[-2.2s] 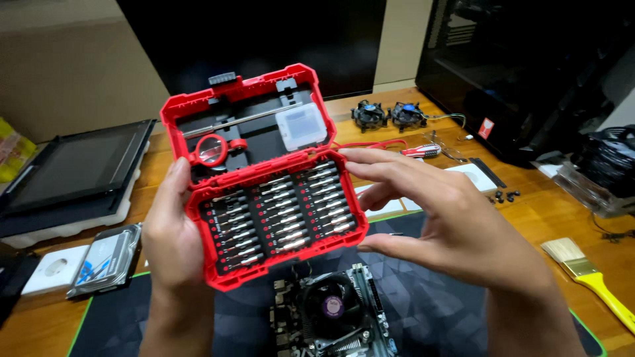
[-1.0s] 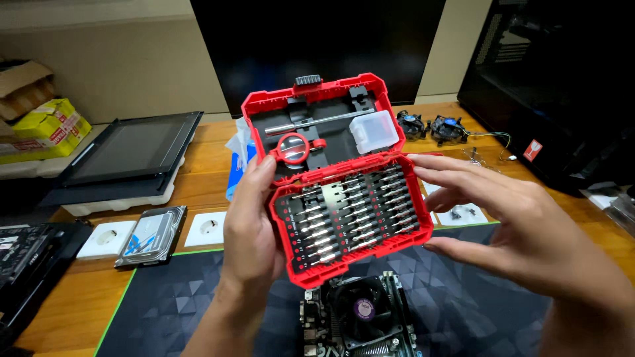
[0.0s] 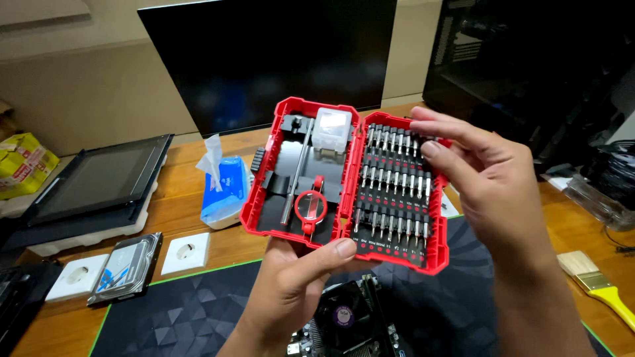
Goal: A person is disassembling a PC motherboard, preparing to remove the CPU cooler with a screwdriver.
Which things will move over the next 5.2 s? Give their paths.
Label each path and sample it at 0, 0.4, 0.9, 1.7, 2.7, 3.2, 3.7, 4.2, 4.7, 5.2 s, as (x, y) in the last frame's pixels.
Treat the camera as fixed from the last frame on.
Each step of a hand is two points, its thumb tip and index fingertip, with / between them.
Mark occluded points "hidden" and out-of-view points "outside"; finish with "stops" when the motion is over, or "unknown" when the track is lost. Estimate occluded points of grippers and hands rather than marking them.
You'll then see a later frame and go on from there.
red screwdriver bit case: (347, 182) (336, 174) (339, 181) (344, 180) (335, 175) (321, 172) (299, 164) (298, 163) (303, 165) (320, 170)
small metal screwdriver bit: hidden hidden hidden hidden (405, 188) (418, 245) hidden hidden hidden (405, 172)
left hand: (354, 241)/(344, 180) (358, 237)/(357, 219) (366, 239)/(368, 229) (359, 238)/(351, 207) (342, 252)/(354, 245) (319, 237)/(310, 205) (310, 216)/(311, 194) (308, 211)/(316, 186) (311, 213)/(311, 179) (334, 223)/(342, 227)
right hand: (425, 151)/(417, 125) (361, 223)/(362, 210) (364, 226)/(369, 214) (380, 232)/(378, 220) (441, 160)/(440, 157) (416, 159)/(405, 144) (412, 233)/(405, 235) (405, 256)/(410, 246) (396, 243)/(409, 240) (413, 170)/(422, 168)

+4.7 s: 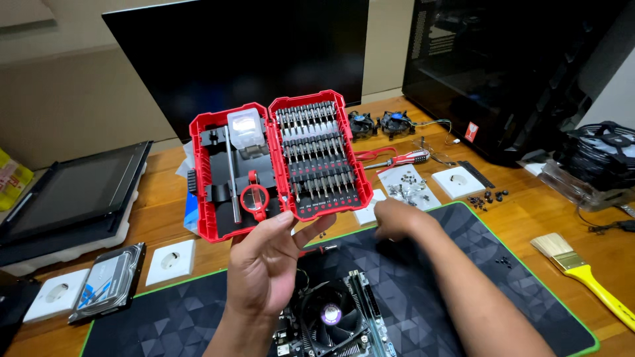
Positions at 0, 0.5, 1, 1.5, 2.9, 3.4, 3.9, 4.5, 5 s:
red screwdriver bit case: (278, 165) (294, 169) (302, 174) (300, 176) (281, 176) (271, 169) (296, 175) (295, 175) (278, 166)
small metal screwdriver bit: hidden (379, 166) (337, 200) hidden hidden hidden hidden hidden hidden
left hand: (288, 212)/(286, 178) (312, 221)/(319, 224) (324, 227)/(325, 226) (322, 221)/(324, 220) (284, 208)/(288, 200) (286, 214)/(288, 207) (310, 219)/(304, 207) (308, 215)/(302, 195) (244, 195)/(254, 154)
right hand: (381, 237)/(394, 234) (386, 164)/(394, 162) (339, 198)/(344, 199) (329, 210)/(336, 215) (321, 225)/(305, 197) (314, 231)/(308, 192) (327, 216)/(331, 216) (330, 210)/(328, 211) (350, 191)/(327, 160)

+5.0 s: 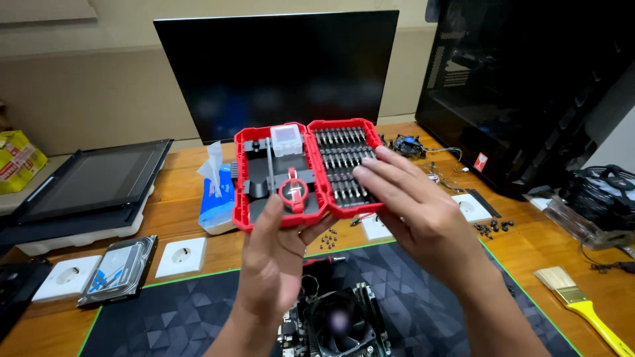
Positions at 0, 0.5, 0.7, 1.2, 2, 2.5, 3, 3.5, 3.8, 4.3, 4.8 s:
red screwdriver bit case: (312, 175) (303, 198) (295, 200) (270, 188) (286, 196) (303, 206) (309, 209) (307, 209) (309, 208) (313, 209) (330, 227)
red and black screwdriver handle: (319, 261) (319, 261) (319, 261) (319, 261) (384, 163) (426, 213) (377, 254) (347, 281) (344, 291) (368, 269) (367, 281)
left hand: (280, 197)/(287, 162) (236, 169)/(256, 161) (222, 178)/(239, 179) (189, 172)/(199, 156) (204, 179)/(215, 158) (220, 180)/(243, 165) (218, 181)/(245, 164) (217, 181)/(239, 164) (217, 181)/(243, 167) (227, 182)/(253, 169) (259, 188)/(280, 182)
right hand: (375, 205)/(359, 174) (371, 210)/(353, 187) (362, 212)/(342, 190) (340, 229)/(335, 221) (386, 176)/(385, 172) (410, 237)/(416, 206) (376, 269)/(380, 246) (362, 275)/(356, 257) (371, 285)/(354, 258) (395, 264)/(399, 242) (371, 270)/(365, 252)

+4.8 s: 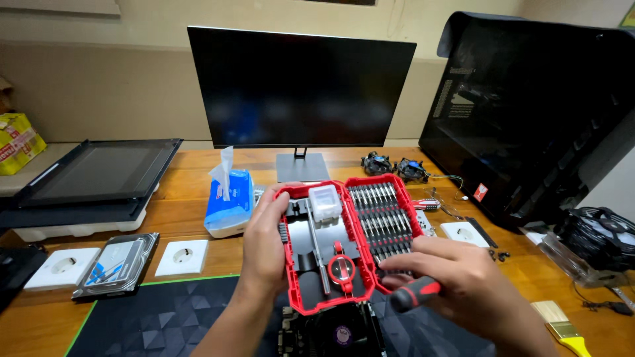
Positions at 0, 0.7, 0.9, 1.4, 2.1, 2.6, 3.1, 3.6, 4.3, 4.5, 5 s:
red screwdriver bit case: (349, 241) (354, 245) (353, 244) (352, 236) (351, 243) (346, 238) (342, 228) (341, 227) (345, 224) (344, 224) (337, 220)
red and black screwdriver handle: (417, 293) (406, 291) (403, 291) (383, 278) (377, 286) (377, 280) (361, 257) (361, 251) (384, 229) (383, 227) (365, 237)
left hand: (284, 196)/(305, 192) (292, 200)/(311, 192) (293, 202)/(309, 200) (294, 208)/(306, 200) (300, 207)/(313, 204) (294, 204)/(306, 200) (288, 200)/(298, 195) (286, 198)/(297, 191) (299, 207)/(310, 191) (295, 206)/(307, 189) (281, 197)/(292, 184)
right hand: (390, 287)/(384, 269) (396, 276)/(386, 271) (404, 262)/(392, 264) (394, 258)/(403, 265) (414, 268)/(404, 277) (389, 261)/(396, 267) (388, 257)/(385, 254) (392, 254)/(384, 253) (378, 238)/(382, 250) (376, 235)/(378, 248) (378, 247)/(376, 243)

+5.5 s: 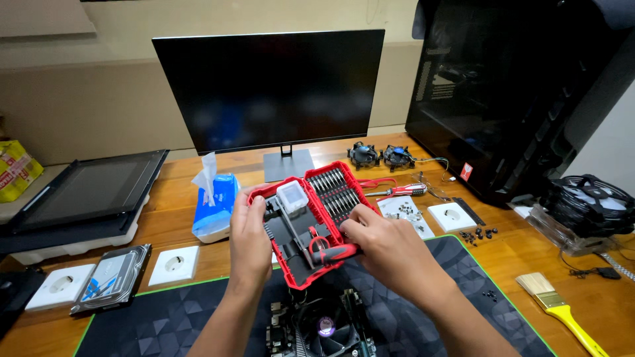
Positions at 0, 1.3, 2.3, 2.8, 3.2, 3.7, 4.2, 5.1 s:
red screwdriver bit case: (314, 223) (307, 227) (307, 212) (407, 252) (425, 269) (420, 275) (419, 287) (419, 287)
red and black screwdriver handle: (336, 254) (334, 270) (349, 224) (442, 224) (440, 241) (430, 241) (426, 244) (459, 232)
left hand: (257, 199)/(272, 190) (257, 197)/(271, 191) (251, 198)/(257, 191) (387, 267)/(367, 233) (426, 300)/(396, 271) (412, 294)/(390, 276) (423, 266)/(420, 261) (403, 212)/(403, 212)
right hand: (357, 244)/(355, 237) (344, 240)/(342, 241) (349, 228)/(349, 223) (433, 244)/(434, 243) (441, 259)/(439, 253) (428, 263)/(429, 258) (427, 263)/(432, 262) (450, 229)/(447, 242)

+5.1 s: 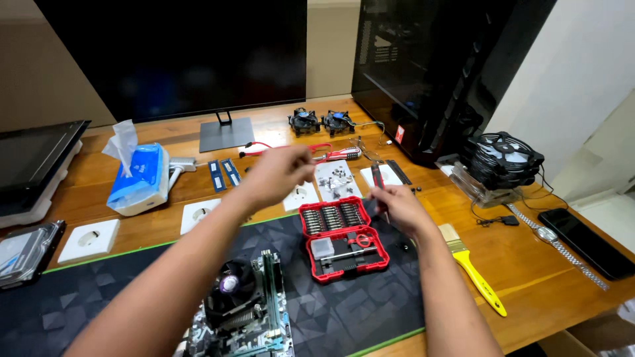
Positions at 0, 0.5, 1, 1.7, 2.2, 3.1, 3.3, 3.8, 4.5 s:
red and black screwdriver handle: (380, 190) (369, 183) (302, 112) (282, 119) (280, 126) (277, 134) (276, 142) (238, 160) (217, 172)
small metal screwdriver bit: hidden (229, 182) (204, 162) (213, 153) (204, 155) (202, 157) (201, 151) (147, 143) (173, 144)
left hand: (311, 171)/(313, 171) (219, 176)/(224, 176) (201, 169)/(195, 166) (211, 158)/(210, 148) (201, 157)/(198, 155) (199, 156)/(197, 159) (197, 151)/(194, 150) (165, 141)/(186, 148) (185, 150)/(183, 132)
right hand: (371, 188)/(370, 201) (360, 176)/(355, 196) (287, 121)/(285, 114) (273, 131)/(268, 121) (265, 135)/(262, 130) (259, 144)/(257, 137) (257, 153)/(256, 141) (239, 172)/(231, 153) (214, 189)/(211, 160)

